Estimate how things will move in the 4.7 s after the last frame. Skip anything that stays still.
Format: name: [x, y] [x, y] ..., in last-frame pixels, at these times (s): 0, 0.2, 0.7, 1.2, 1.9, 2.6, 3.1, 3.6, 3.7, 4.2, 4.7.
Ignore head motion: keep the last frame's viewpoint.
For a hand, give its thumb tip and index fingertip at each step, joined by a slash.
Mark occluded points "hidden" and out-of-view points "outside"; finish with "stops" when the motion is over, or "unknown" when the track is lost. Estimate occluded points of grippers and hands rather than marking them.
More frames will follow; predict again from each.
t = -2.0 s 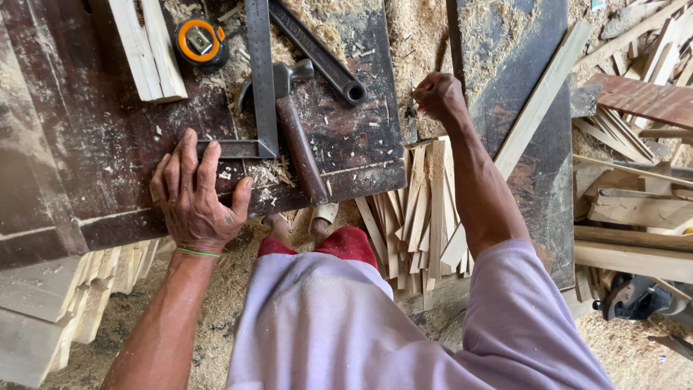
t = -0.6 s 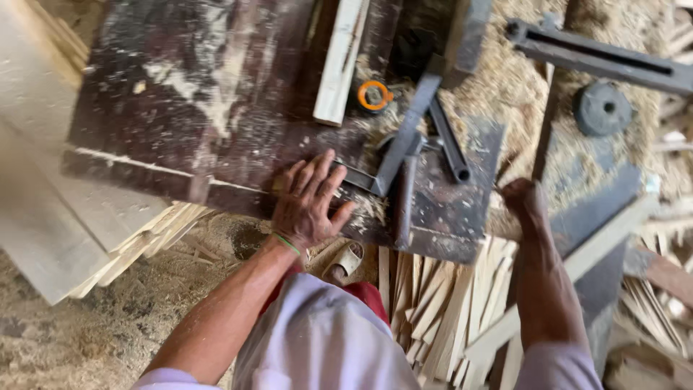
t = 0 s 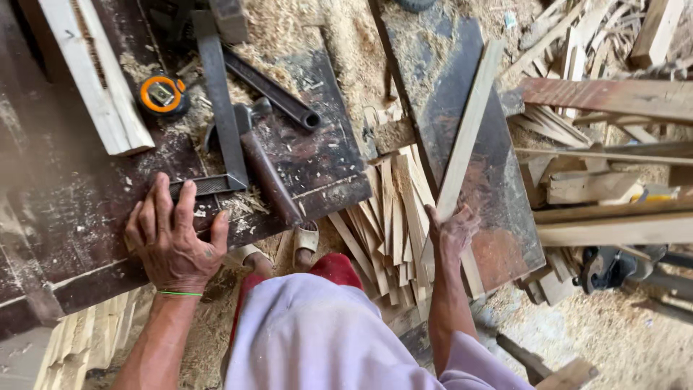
long pale wooden slat: [468, 135] [467, 139] [446, 119] [181, 183] [174, 156] [142, 109] [126, 100] [113, 96] [111, 92] [74, 14] outside
left hand: [224, 210]/[188, 182] [224, 210]/[187, 184] [246, 192]/[209, 149] [137, 179]/[88, 140] [125, 118]/[67, 71] [86, 64]/[25, 11] [68, 59]/outside [133, 164]/[74, 118] [133, 168]/[78, 123] [82, 93]/[22, 40] [79, 87]/[21, 33]
right hand: [430, 202]/[473, 201] [432, 217]/[460, 218] [376, 272]/[406, 258] [184, 334]/[213, 295] [184, 305]/[197, 275] [153, 257]/[166, 231] [139, 257]/[157, 232] [147, 263]/[161, 245] [142, 259]/[157, 243] [121, 197]/[121, 181] [106, 156]/[96, 133]

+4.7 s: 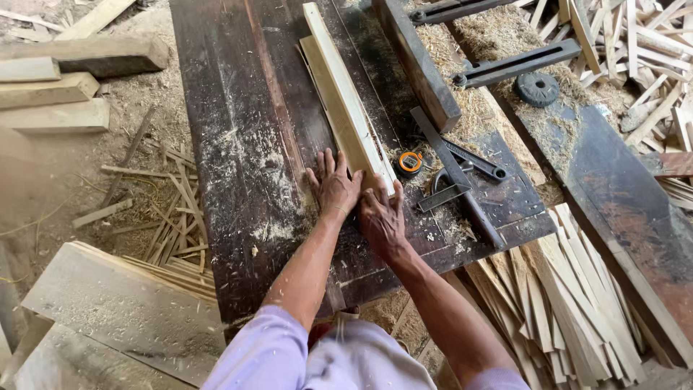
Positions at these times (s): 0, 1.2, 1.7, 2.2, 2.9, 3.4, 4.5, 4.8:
long pale wooden slat: [338, 117] [498, 342] [388, 241] [384, 221] [365, 173] [348, 140] [377, 215] [385, 269]
left hand: [365, 167]/[340, 143] [473, 318]/[485, 307] [389, 231]/[356, 208] [385, 215]/[358, 187] [367, 171]/[340, 146] [376, 201]/[351, 175] [417, 310]/[388, 263] [404, 308]/[394, 262]
right hand: [368, 207]/[363, 194] outside [435, 375]/[457, 330] [416, 340]/[433, 316] [402, 281]/[398, 266] [386, 251]/[383, 231] [417, 345]/[440, 329] outside/[462, 386]

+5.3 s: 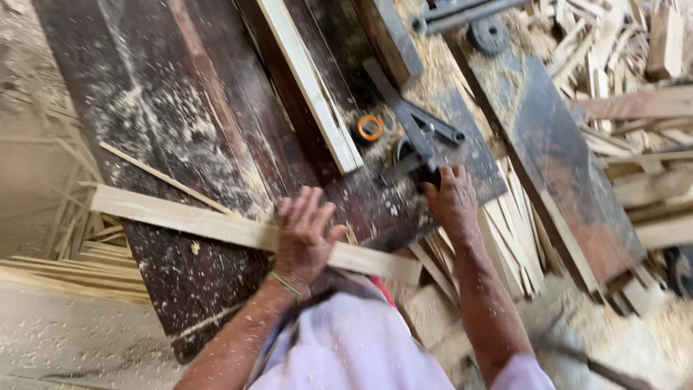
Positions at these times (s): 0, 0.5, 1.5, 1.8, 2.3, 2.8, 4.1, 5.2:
metal try square: [407, 125] [407, 125] [407, 125] [407, 125] [407, 125] [407, 125] [407, 133] [358, 294]
claw hammer: [428, 171] [463, 103] outside outside [418, 125] [428, 173] hidden [446, 203]
long pale wooden slat: [254, 234] [230, 250] [230, 250] [230, 250] [230, 250] [230, 250] [134, 288] [278, 265]
left hand: [348, 229]/[334, 205] [378, 187]/[374, 166] [384, 171]/[380, 181] [384, 173]/[378, 183] [348, 144]/[353, 134] [344, 140]/[346, 124] [162, 289]/[148, 300] [297, 341]/[278, 313]
right hand: [427, 183]/[440, 169] [454, 133]/[470, 118] outside outside [419, 135]/[417, 140] [425, 187]/[424, 190] [411, 158]/[424, 150] [381, 282]/[372, 277]

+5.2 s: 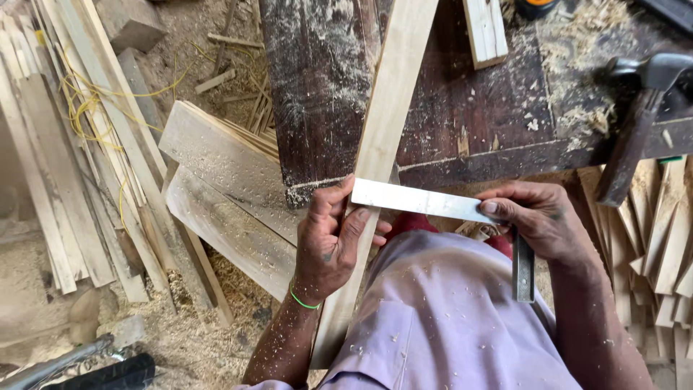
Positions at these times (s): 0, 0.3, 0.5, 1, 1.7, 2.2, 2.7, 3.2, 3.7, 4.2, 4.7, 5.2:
metal try square: [455, 208] [449, 209] [447, 207] [440, 202] [438, 183] [619, 62] [598, 76] [598, 76] [598, 76] [598, 76] [598, 76] hidden
long pale wooden slat: [379, 152] [373, 161] [372, 161] [366, 153] [346, 135] [226, 74] outside outside outside outside outside outside
left hand: [365, 210]/[356, 180] [361, 214]/[353, 187] [360, 213]/[353, 186] [355, 202]/[349, 175] [333, 182]/[324, 156] [258, 127]/[222, 100] [516, 104]/[475, 27] [467, 242]/[474, 223] [481, 293]/[475, 271] [460, 270]/[453, 258] [452, 255]/[444, 245] [502, 272]/[497, 268]
right hand: [488, 205]/[481, 198] [480, 205]/[473, 201] [480, 202]/[474, 197] [477, 199]/[471, 192] [475, 175]/[469, 172] [629, 98]/[627, 92] [467, 196]/[508, 171] [663, 383]/outside outside outside outside [677, 359]/[677, 357]

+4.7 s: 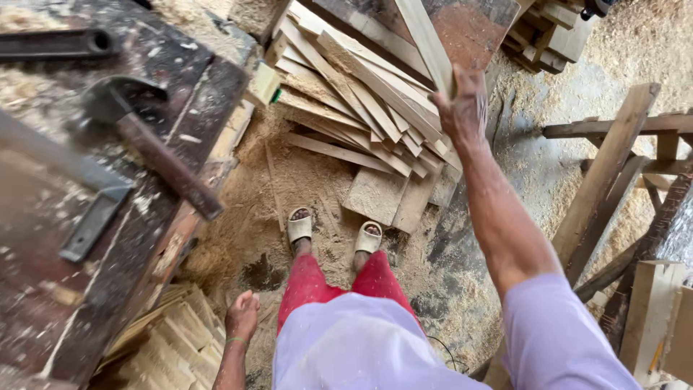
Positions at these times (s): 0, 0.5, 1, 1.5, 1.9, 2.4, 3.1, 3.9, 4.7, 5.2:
bundle of wooden slats: hidden hidden hidden [370, 99] [371, 107] [366, 113] [382, 182] [434, 204] [208, 174] [38, 119]
left hand: [261, 288]/[253, 285] [307, 251]/[305, 248] [341, 185]/[337, 187] [348, 148]/[335, 164] [356, 137]/[358, 145] [358, 137]/[368, 141] [416, 214]/[396, 212] [501, 297]/[462, 258] [308, 245]/[273, 209] [119, 150]/[85, 173]
right hand: [427, 94]/[451, 64] [415, 196]/[415, 193] [410, 144]/[414, 138] [385, 82]/[410, 54] [377, 102]/[399, 84] [366, 124]/[385, 113] [405, 200]/[401, 202] [481, 264]/[477, 237] [272, 227]/[268, 161] [91, 142]/[99, 87]

